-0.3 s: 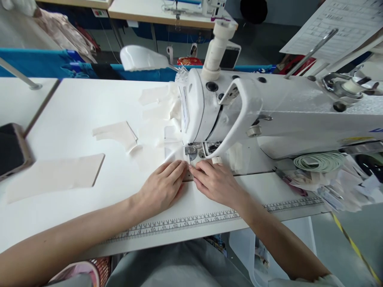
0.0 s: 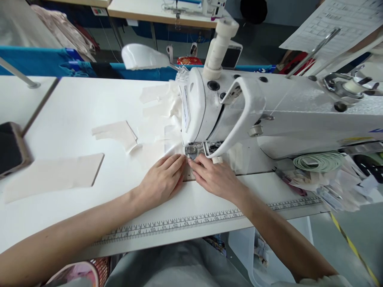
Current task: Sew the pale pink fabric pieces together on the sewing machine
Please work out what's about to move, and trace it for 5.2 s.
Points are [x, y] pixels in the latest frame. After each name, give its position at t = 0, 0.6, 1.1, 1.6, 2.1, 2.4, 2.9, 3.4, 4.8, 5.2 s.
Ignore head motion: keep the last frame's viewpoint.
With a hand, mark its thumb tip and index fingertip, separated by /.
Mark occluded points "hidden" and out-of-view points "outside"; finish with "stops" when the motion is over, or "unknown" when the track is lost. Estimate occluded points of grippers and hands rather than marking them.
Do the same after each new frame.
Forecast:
layered pale pink fabric panel: [168, 154] [167, 142] [165, 140] [163, 132] stops
small curved pale pink fabric piece: [127, 139] [127, 139] [127, 139] [133, 142] [128, 178] [179, 178] [180, 178] [180, 172] stops
long pale pink fabric piece: [57, 174] [57, 174] [57, 174] [57, 174] [57, 174] [57, 174] [57, 174] [62, 173] [73, 192] [114, 190]
left hand: [183, 176]/[188, 164] [181, 165]/[188, 153] [180, 165]/[184, 150] [141, 154]/[144, 146] [123, 176]/[125, 177] [180, 166]/[181, 171] [178, 198]/[168, 201] [88, 186]/[95, 184] [91, 185]/[93, 188] [133, 180]/[130, 173]
right hand: [194, 170]/[189, 159] [203, 155]/[199, 153] [203, 155]/[204, 158] [200, 164]/[197, 164] [199, 169]/[196, 171] [191, 183]/[187, 178] [192, 181]/[187, 176] [193, 179]/[187, 175] [197, 176]/[187, 172] [196, 178]/[187, 173]

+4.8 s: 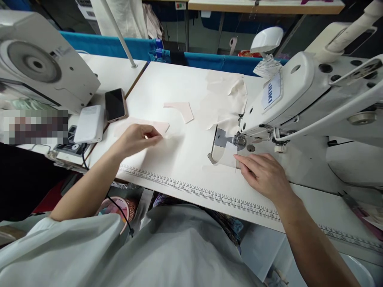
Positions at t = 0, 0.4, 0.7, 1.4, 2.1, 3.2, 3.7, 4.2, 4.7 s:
long pale pink fabric piece: [142, 143] [165, 153] [177, 166] [205, 160] [206, 159] [206, 159] [206, 159] [202, 157] [206, 154]
left hand: [163, 140]/[161, 143] [186, 148]/[184, 143] [200, 155]/[196, 159] [231, 144]/[229, 148] [229, 145]/[226, 146] [230, 145]/[226, 146] [233, 147]/[226, 144] [205, 141]/[201, 135] [220, 163]/[225, 161]
right hand: [243, 164]/[234, 157] [243, 164]/[235, 157] [233, 183]/[221, 174] [238, 172]/[227, 170] [237, 169]/[230, 173] [242, 159]/[238, 151] [237, 160]/[235, 150] [235, 159]/[233, 149] [237, 158]/[232, 148]

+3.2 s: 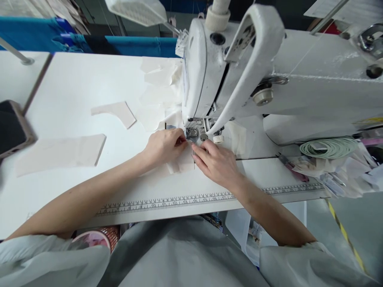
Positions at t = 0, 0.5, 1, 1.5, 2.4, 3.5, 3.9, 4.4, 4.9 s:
small sheer pale fabric piece: [238, 139] [238, 139] [238, 139] [238, 139] [238, 139] [238, 139] [238, 139] [249, 138] [290, 129]
left hand: [183, 141]/[181, 142] [183, 145]/[178, 142] [150, 147]/[147, 141] [173, 167]/[178, 163] [155, 162]/[159, 164] [152, 162]/[161, 161] [154, 163]/[167, 158] [237, 163]/[245, 153] [236, 156]/[240, 143]
right hand: [195, 154]/[191, 145] [191, 156]/[189, 145] [189, 156]/[187, 145] [191, 154]/[186, 144] [191, 154]/[186, 144] [191, 154]/[186, 144] [207, 150]/[201, 143] [257, 140]/[258, 134] [285, 139]/[283, 136]

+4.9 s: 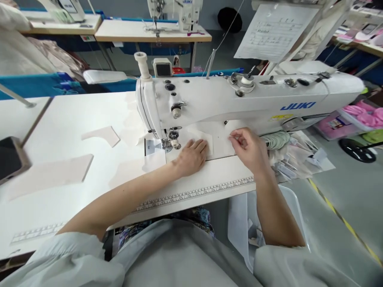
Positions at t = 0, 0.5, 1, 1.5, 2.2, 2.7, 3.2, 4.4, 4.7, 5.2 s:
small sheer pale fabric piece: [234, 131] [185, 184] [153, 163] [156, 160] [158, 161] [158, 161] [158, 161] [158, 159] [158, 158] [158, 156]
left hand: [205, 157]/[208, 147] [175, 158]/[188, 184] [153, 160]/[149, 162] [157, 149]/[158, 152] [157, 149]/[159, 150] [158, 149]/[159, 150] [159, 149]/[160, 150] [162, 168]/[164, 156] [162, 165]/[164, 153] [162, 164]/[164, 152]
right hand: [231, 138]/[230, 136] [199, 195]/[184, 204] [159, 181]/[150, 181] [165, 169]/[160, 173] [165, 170]/[160, 171] [167, 169]/[161, 171] [166, 171]/[162, 171] [167, 165]/[165, 158] [167, 162]/[165, 155] [167, 160]/[165, 153]

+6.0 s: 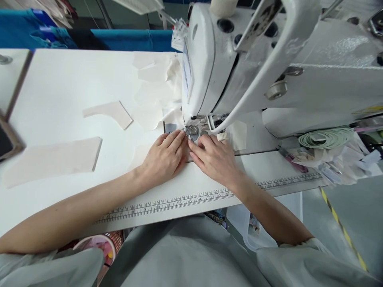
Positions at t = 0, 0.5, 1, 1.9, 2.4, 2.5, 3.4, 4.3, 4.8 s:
left hand: [186, 155]/[187, 141] [186, 154]/[188, 138] [188, 163]/[188, 146] [182, 158]/[184, 158] [186, 158]/[186, 154] [185, 158]/[187, 155] [185, 161]/[188, 160] stops
right hand: [193, 151]/[189, 141] [210, 127]/[209, 133] [202, 147]/[200, 146] [200, 163]/[197, 163] [197, 165]/[194, 161] [197, 166]/[196, 163] stops

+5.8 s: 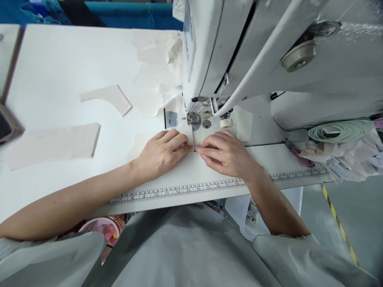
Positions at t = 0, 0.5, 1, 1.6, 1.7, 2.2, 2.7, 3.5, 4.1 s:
small curved pale pink fabric piece: [188, 135] [188, 135] [187, 135] [186, 134] [186, 135] [186, 135] [187, 133] [183, 122] [183, 122]
long pale pink fabric piece: [162, 139] [161, 139] [161, 140] [161, 140] [161, 141] [160, 142] [160, 139] [158, 128] [159, 127]
small sheer pale fabric piece: [184, 133] [184, 133] [184, 133] [182, 133] [183, 134] [182, 134] [182, 132] [179, 121] [179, 120]
left hand: [187, 149]/[191, 146] [187, 150]/[188, 148] [186, 151]/[182, 151] [186, 152]/[188, 150] [186, 152]/[189, 150] [188, 159]/[189, 153] [187, 156]/[190, 150] [185, 142]/[190, 135] [184, 139]/[189, 134]
right hand: [202, 153]/[196, 153] [203, 152]/[196, 150] [203, 153]/[196, 151] [200, 151]/[192, 145] [201, 151]/[194, 146] [199, 151]/[193, 146] [198, 149]/[192, 143] [201, 136]/[190, 128] [207, 144]/[196, 141]

